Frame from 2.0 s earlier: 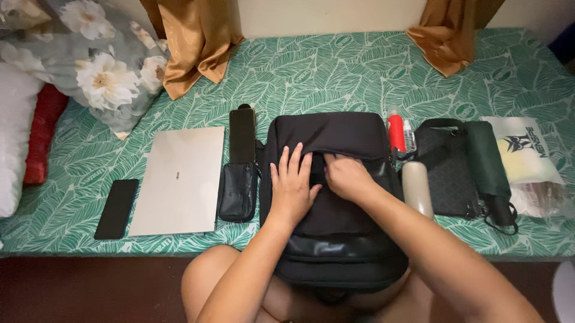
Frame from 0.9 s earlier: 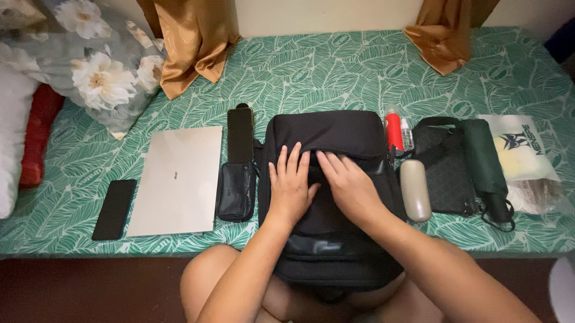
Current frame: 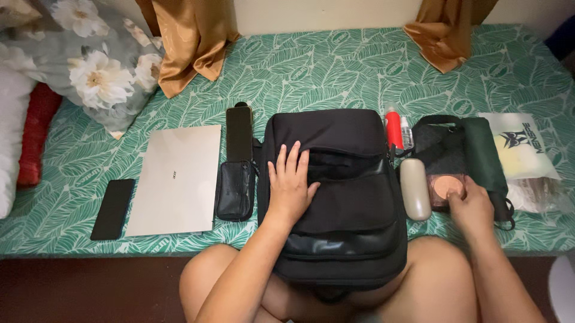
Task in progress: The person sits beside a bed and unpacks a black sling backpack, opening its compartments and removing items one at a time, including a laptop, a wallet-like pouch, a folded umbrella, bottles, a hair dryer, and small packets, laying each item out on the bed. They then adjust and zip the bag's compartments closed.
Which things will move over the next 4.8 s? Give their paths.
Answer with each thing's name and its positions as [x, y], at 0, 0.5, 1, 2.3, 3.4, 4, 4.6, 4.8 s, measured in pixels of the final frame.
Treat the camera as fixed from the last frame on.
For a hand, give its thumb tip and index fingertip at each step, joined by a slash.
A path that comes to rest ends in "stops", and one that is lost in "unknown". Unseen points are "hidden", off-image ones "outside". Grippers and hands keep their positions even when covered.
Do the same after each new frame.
pink handheld mini fan: hidden hidden hidden [368, 185] [221, 165] [148, 176] stops
left hand: [317, 186]/[306, 151] [318, 186]/[306, 151] [317, 187]/[306, 152] [321, 186]/[306, 155] [234, 173]/[231, 177] [161, 188]/[141, 191] [160, 190]/[143, 192] [160, 184]/[145, 185]
right hand: [452, 191]/[468, 176] [429, 174]/[431, 156] [330, 153]/[331, 149] [378, 210]/[381, 201] [360, 197]/[365, 188] stops

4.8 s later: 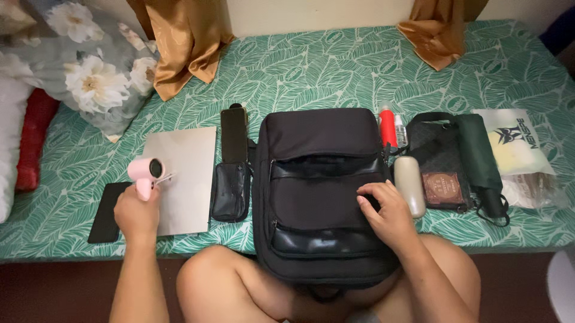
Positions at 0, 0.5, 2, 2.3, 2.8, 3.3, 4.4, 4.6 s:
pink handheld mini fan: [145, 176] [273, 178] hidden hidden hidden hidden hidden hidden
beige glasses case: [409, 187] [409, 187] [409, 187] [409, 187] [409, 187] [408, 181] [327, 156] hidden
left hand: [157, 187]/[142, 188] [284, 193]/[279, 179] [299, 190]/[291, 161] stops
right hand: [360, 198]/[361, 191] [334, 212]/[335, 192] [322, 159]/[321, 151] [319, 133]/[320, 125] [327, 175]/[333, 158] [400, 198]/[425, 164] [330, 169]/[330, 155] [334, 160]/[335, 160]

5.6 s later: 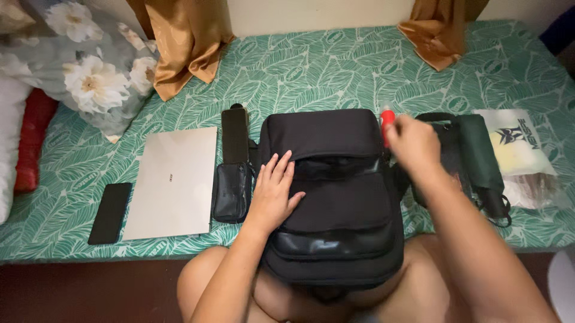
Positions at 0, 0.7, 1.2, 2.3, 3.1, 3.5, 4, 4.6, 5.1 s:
red bottle: [387, 127] [385, 128] [390, 135] [324, 160] stops
small clear spray bottle: [401, 131] [401, 131] [401, 131] [401, 131] [401, 131] [393, 129] [377, 123] hidden hidden
left hand: [302, 195]/[291, 162] [303, 195]/[292, 163] [299, 179]/[298, 169] [293, 174]/[299, 166] [297, 174]/[298, 162] [298, 174]/[299, 155] stops
right hand: [386, 127]/[395, 129] [381, 135]/[401, 139] [392, 139]/[398, 144] [336, 167]/[340, 151] [354, 150]/[357, 149] [386, 135]/[399, 129] [384, 135]/[387, 119] [311, 166]/[308, 157] [301, 165]/[306, 166]

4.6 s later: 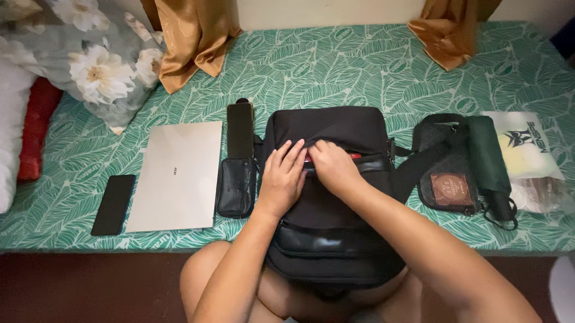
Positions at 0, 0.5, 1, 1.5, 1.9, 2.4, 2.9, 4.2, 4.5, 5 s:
brown square makeup compact: [451, 189] [451, 189] [451, 189] [447, 186] [353, 182] hidden hidden hidden hidden hidden
white plastic pouch with black logo: [524, 145] [524, 145] [524, 145] [524, 145] [524, 145] [524, 145] [524, 145] [518, 137] [515, 137] [551, 113]
right hand: [316, 162]/[313, 153] [305, 161]/[311, 162] [361, 171]/[357, 156] [443, 203]/[443, 166] [353, 204]/[353, 167] [305, 164]/[308, 162] [302, 165]/[310, 167] [511, 147]/[532, 147] [526, 142]/[542, 145] [551, 124]/[554, 122]

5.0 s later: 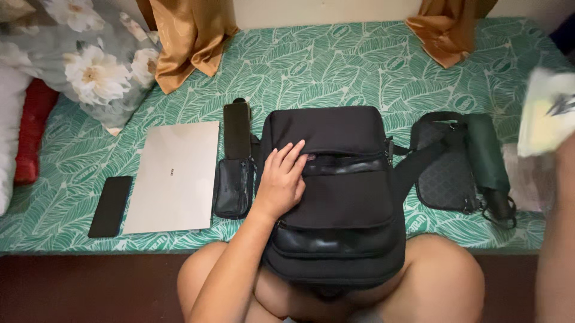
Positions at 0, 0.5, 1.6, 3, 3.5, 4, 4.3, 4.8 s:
white plastic pouch with black logo: [550, 112] [417, 135] [327, 171] hidden hidden hidden hidden hidden
left hand: [298, 179]/[304, 156] [298, 176]/[304, 154] [299, 182]/[306, 154] [311, 189]/[302, 152] [309, 180]/[299, 157] [310, 180]/[292, 156] [287, 168]/[280, 154] [276, 162]/[268, 166]
right hand: [551, 123]/[554, 121] [436, 137]/[425, 129] [349, 148]/[360, 141] [306, 152]/[308, 150] [336, 181]/[358, 154] [338, 177]/[354, 155] [386, 159]/[391, 146] [382, 169]/[393, 147]

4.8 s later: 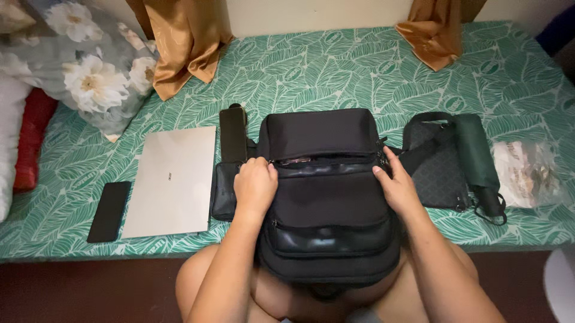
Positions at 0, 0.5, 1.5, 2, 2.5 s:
left hand: [272, 165]/[265, 169] [340, 163]/[335, 163] [303, 228]/[301, 203] [301, 217]/[306, 201] [301, 220]/[306, 203]
right hand: [376, 169]/[386, 148] [394, 165]/[388, 147] [376, 166]/[378, 148] [383, 159]/[377, 148] unknown

